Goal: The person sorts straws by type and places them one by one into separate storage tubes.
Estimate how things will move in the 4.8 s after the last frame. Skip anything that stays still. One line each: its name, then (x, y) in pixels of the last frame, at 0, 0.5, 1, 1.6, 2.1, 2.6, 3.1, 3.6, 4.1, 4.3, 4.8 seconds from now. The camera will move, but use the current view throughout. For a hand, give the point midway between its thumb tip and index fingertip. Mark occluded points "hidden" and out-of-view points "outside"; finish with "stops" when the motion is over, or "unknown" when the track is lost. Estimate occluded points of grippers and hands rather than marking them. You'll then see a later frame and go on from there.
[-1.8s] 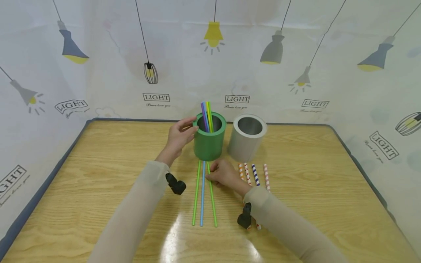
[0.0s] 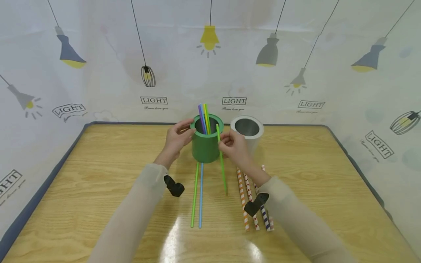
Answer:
green plastic straw: (222, 159) (221, 120) (215, 94) (212, 113) (213, 122) stops
right hand: (220, 141) (222, 103) (217, 80) (213, 100) (214, 113) (212, 116) (215, 121) (215, 146) (208, 168) (205, 170) (203, 172)

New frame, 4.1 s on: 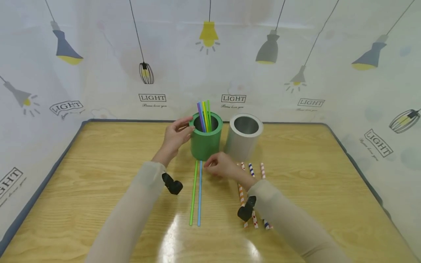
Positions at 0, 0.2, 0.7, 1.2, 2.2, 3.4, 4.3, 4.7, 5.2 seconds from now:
light blue plastic straw: (200, 193) (200, 193) (200, 193) (200, 194) (212, 190) (221, 136) (216, 99) (216, 116) (212, 119)
right hand: (207, 167) (204, 168) (202, 170) (202, 170) (204, 171) (219, 115) (217, 84) (216, 104) (213, 113)

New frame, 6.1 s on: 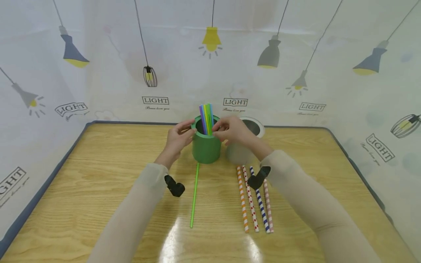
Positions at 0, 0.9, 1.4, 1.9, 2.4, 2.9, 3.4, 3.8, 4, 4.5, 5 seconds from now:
green plastic straw: (195, 195) (195, 195) (195, 195) (195, 195) (203, 196) (207, 195) (209, 185) (218, 149) (221, 126) (222, 96) (218, 116)
right hand: (214, 133) (200, 167) (199, 168) (198, 170) (200, 172) (200, 174) (204, 159) (216, 126) (220, 106) (225, 78) (219, 100)

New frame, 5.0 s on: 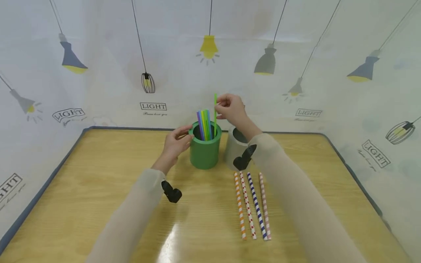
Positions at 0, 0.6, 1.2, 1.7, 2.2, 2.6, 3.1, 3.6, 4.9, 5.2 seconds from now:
pink and white striped paper straw: (265, 205) (265, 205) (265, 205) (265, 205) (265, 205) (265, 205) (265, 205) (266, 204) (272, 140) (261, 116)
left hand: (194, 130) (193, 131) (192, 128) (222, 119) (242, 131) (239, 132) stops
right hand: (216, 106) (213, 122) (218, 115) (251, 125) (265, 143) (264, 155) (264, 164) (261, 175) (269, 115) (260, 92)

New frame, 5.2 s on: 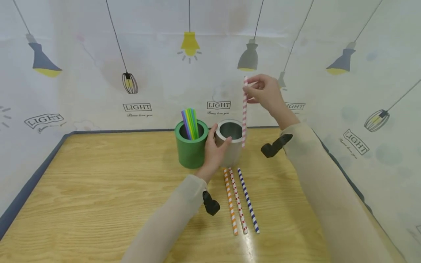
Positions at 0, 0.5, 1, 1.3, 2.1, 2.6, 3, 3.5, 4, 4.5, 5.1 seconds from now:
pink and white striped paper straw: (245, 112) (229, 116) (227, 128) stops
navy and white striped paper straw: (248, 200) (248, 200) (248, 200) (248, 200) (248, 200) (248, 200) (248, 200) (252, 199) (253, 199) (258, 178) (257, 134)
right hand: (244, 88) (228, 95) (226, 118) (225, 120) (242, 138) (244, 166) (240, 172) (239, 173) (241, 172) (251, 151) (254, 109)

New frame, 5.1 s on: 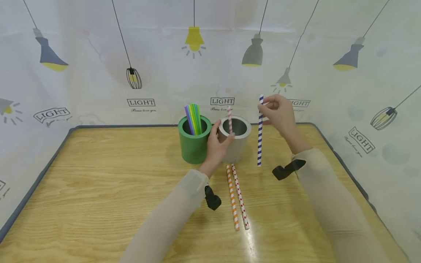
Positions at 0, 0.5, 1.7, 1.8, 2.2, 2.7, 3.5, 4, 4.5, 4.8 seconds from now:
navy and white striped paper straw: (261, 131) (246, 98) (235, 122) stops
right hand: (258, 106) (247, 77) (235, 115) (235, 116) (242, 118) (249, 141) (235, 170) (234, 170) (236, 170) (238, 168)

